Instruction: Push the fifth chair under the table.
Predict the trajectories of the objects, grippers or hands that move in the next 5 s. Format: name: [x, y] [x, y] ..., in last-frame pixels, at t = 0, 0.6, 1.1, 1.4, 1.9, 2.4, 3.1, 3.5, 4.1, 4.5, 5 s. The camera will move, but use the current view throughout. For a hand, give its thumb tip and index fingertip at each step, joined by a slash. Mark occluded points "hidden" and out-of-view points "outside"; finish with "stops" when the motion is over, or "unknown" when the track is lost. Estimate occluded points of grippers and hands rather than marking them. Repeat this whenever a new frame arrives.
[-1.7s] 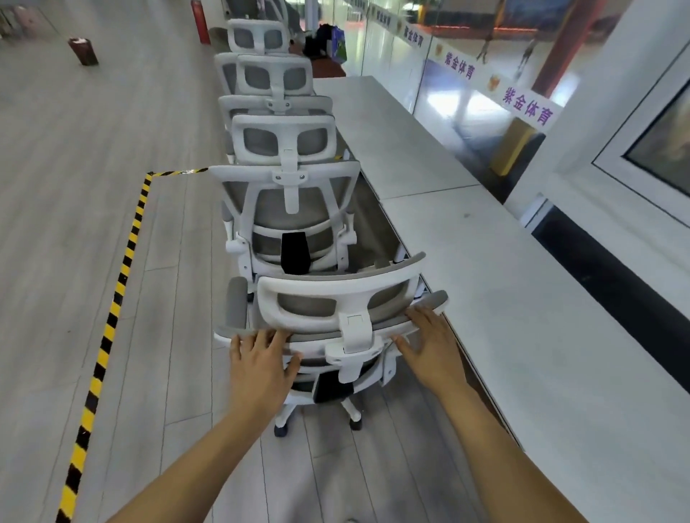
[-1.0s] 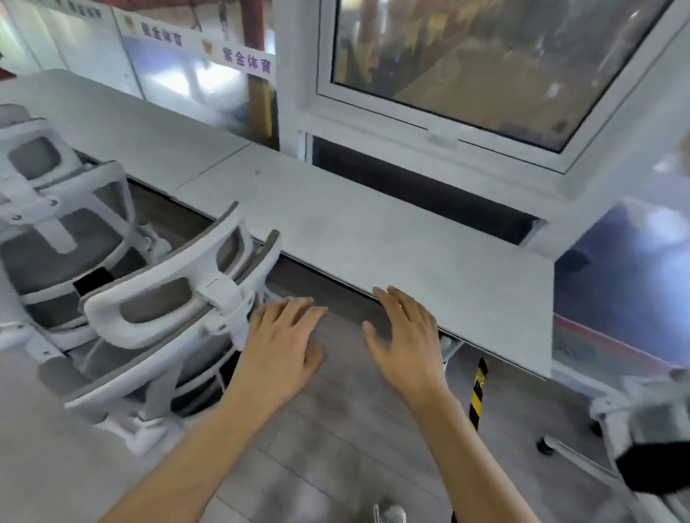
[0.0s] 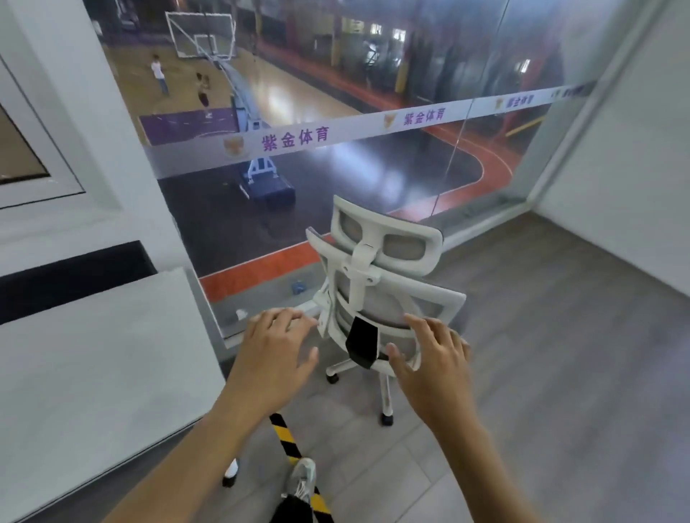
white office chair with grey mesh: [377, 302] [376, 277] [390, 280] [414, 302] [442, 390] outside outside hidden outside outside outside
left hand: [312, 350]/[314, 325] [341, 248]/[340, 240] [350, 259]/[343, 255] [380, 292]/[365, 288] [427, 418]/[400, 412] outside unknown
right hand: [393, 346]/[406, 319] [407, 270]/[417, 267] [417, 281]/[427, 285] [460, 301]/[466, 301] [513, 387]/[506, 369] outside outside outside outside outside outside

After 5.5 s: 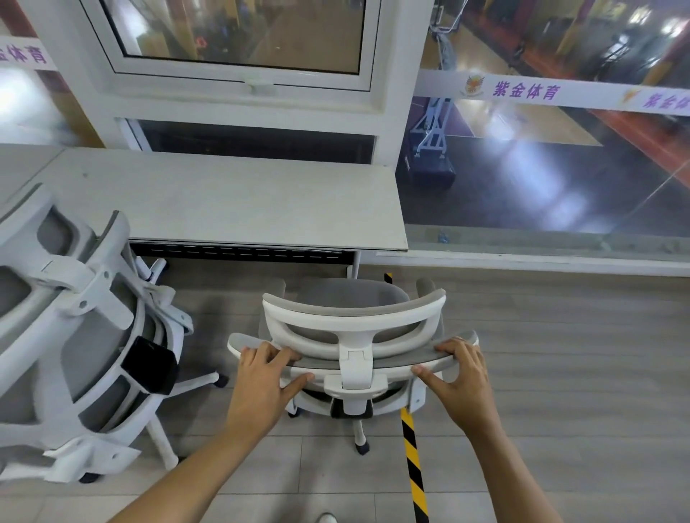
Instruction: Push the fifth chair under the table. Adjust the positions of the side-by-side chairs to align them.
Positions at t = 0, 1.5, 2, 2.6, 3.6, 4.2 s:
white office chair with grey mesh: [78, 345] [92, 356] [97, 358] [131, 386] [108, 383] [106, 350]
white office chair with grey mesh: [351, 356] [193, 384] stops
left hand: [310, 375]/[299, 361] [22, 412]/[13, 365] [1, 380]/outside outside outside outside
right hand: [415, 373]/[433, 353] [93, 265]/[95, 255] [99, 261]/[102, 262] [59, 371]/[79, 374] [44, 414]/[98, 385] [65, 353]/[121, 330]

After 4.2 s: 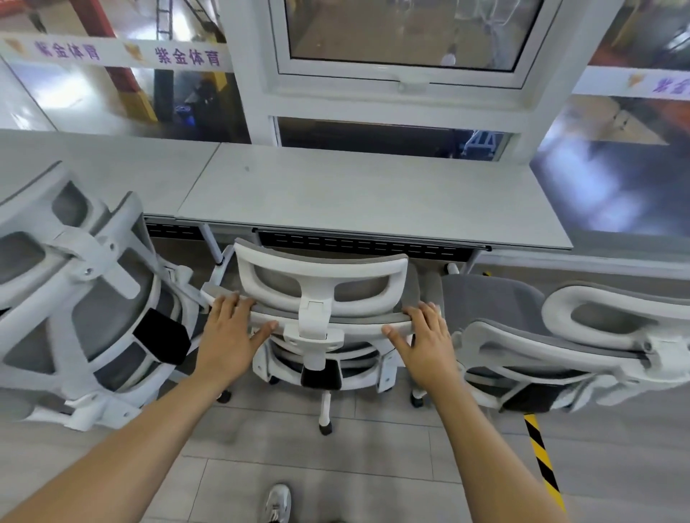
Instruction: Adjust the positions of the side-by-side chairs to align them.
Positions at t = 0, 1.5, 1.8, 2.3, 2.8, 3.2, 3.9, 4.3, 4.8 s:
white office chair with grey mesh: [320, 329] [302, 332] stops
white office chair with grey mesh: [86, 313] [98, 315] [99, 323] [114, 326] [106, 364] [89, 388] [131, 343] [151, 326] [159, 322]
left hand: [273, 323]/[253, 306] [43, 326]/[26, 304] [47, 326]/[23, 300] [15, 348]/outside outside outside outside outside outside
right hand: [389, 326]/[406, 309] [100, 244]/[97, 226] [116, 227]/[106, 219] [112, 260]/[101, 248] [20, 362]/[34, 339] outside/[15, 387] outside/[25, 339] [1, 321]/[47, 308] [33, 302]/[73, 288]

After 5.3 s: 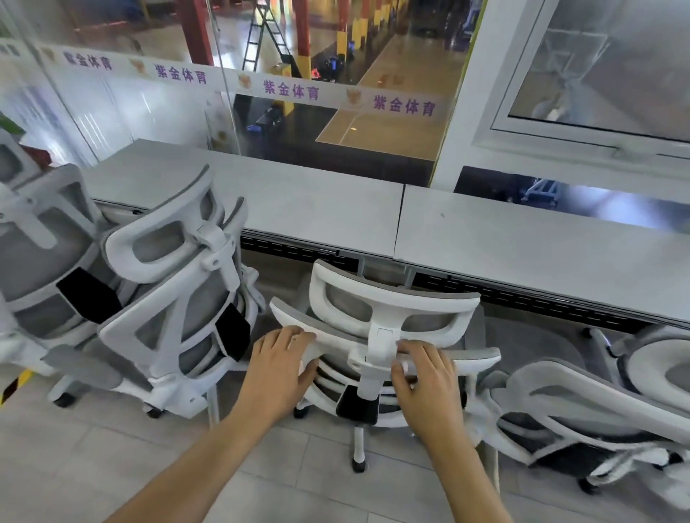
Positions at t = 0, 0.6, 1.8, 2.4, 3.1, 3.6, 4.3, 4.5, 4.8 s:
white office chair with grey mesh: [375, 356] [405, 364] stops
white office chair with grey mesh: [178, 307] [178, 307] [177, 311] [155, 353] [154, 345] [177, 319] [206, 323] stops
left hand: [312, 362]/[309, 343] [186, 323]/[183, 309] [117, 333]/[121, 307] outside outside [38, 292]/[45, 276] outside outside outside
right hand: [397, 364]/[399, 347] [239, 300]/[241, 280] [216, 251]/[212, 246] [101, 351]/[129, 340] [62, 351]/[109, 335] [109, 305]/[148, 294] [38, 276]/[61, 268] outside outside

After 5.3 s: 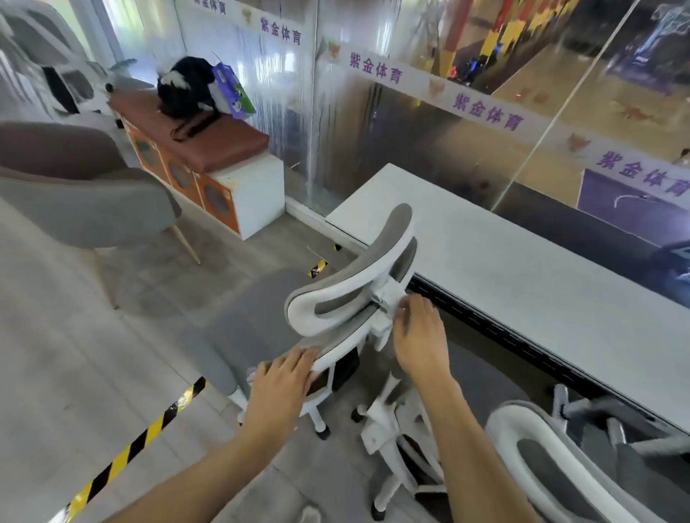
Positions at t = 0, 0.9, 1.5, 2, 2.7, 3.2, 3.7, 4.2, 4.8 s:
white office chair with grey mesh: [507, 458] [507, 458] [507, 458] [507, 458] [507, 458] [507, 458] [529, 503] [539, 484] [529, 493]
white office chair with grey mesh: [313, 329] [279, 340] [269, 336] [285, 305] [283, 296] [274, 286] [258, 280] [250, 283] [250, 287]
left hand: [314, 364]/[316, 353] [177, 341]/[182, 321] [178, 299]/[191, 286] [211, 259]/[219, 247] [205, 247]/[215, 236] [225, 284]/[236, 277] [332, 322]/[337, 302] [322, 313]/[331, 299] [328, 322]/[339, 306]
right hand: [403, 315]/[399, 308] [294, 343]/[307, 354] [243, 334]/[278, 335] [268, 287]/[301, 294] [257, 272]/[290, 281] [306, 300]/[317, 290] [421, 399]/[435, 402] [434, 380]/[445, 389] [422, 417]/[438, 420]

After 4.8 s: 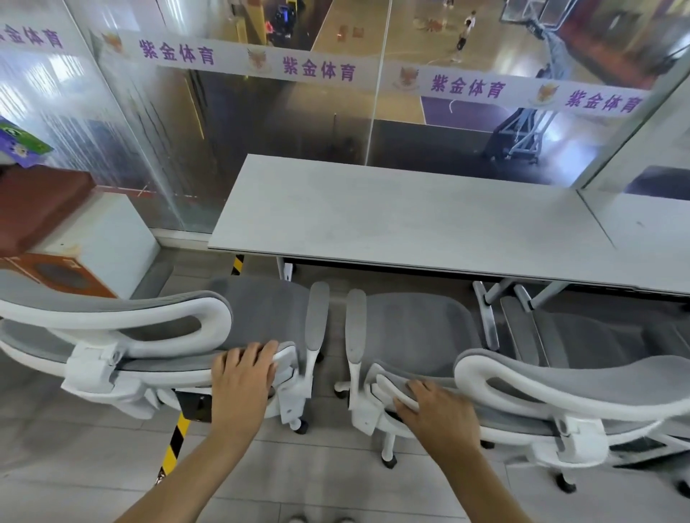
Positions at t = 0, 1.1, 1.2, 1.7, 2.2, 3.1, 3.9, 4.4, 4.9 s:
white office chair with grey mesh: [615, 367] [615, 367] [615, 367] [615, 367] [615, 367] [615, 367] outside outside outside
white office chair with grey mesh: [501, 399] [500, 388] [497, 387] [489, 390] [489, 390] [489, 390] [497, 392] stops
white office chair with grey mesh: [162, 361] [158, 358] [155, 357] [554, 356] stops
left hand: [267, 371]/[270, 349] [272, 363]/[269, 348] [270, 363]/[268, 346] [349, 389]/[355, 372] [578, 509]/[577, 478] outside [661, 410]/[629, 400] stops
right hand: [400, 407]/[415, 402] [394, 399]/[410, 390] [393, 394]/[411, 386] [422, 393]/[430, 369] outside/[665, 489] outside outside outside outside

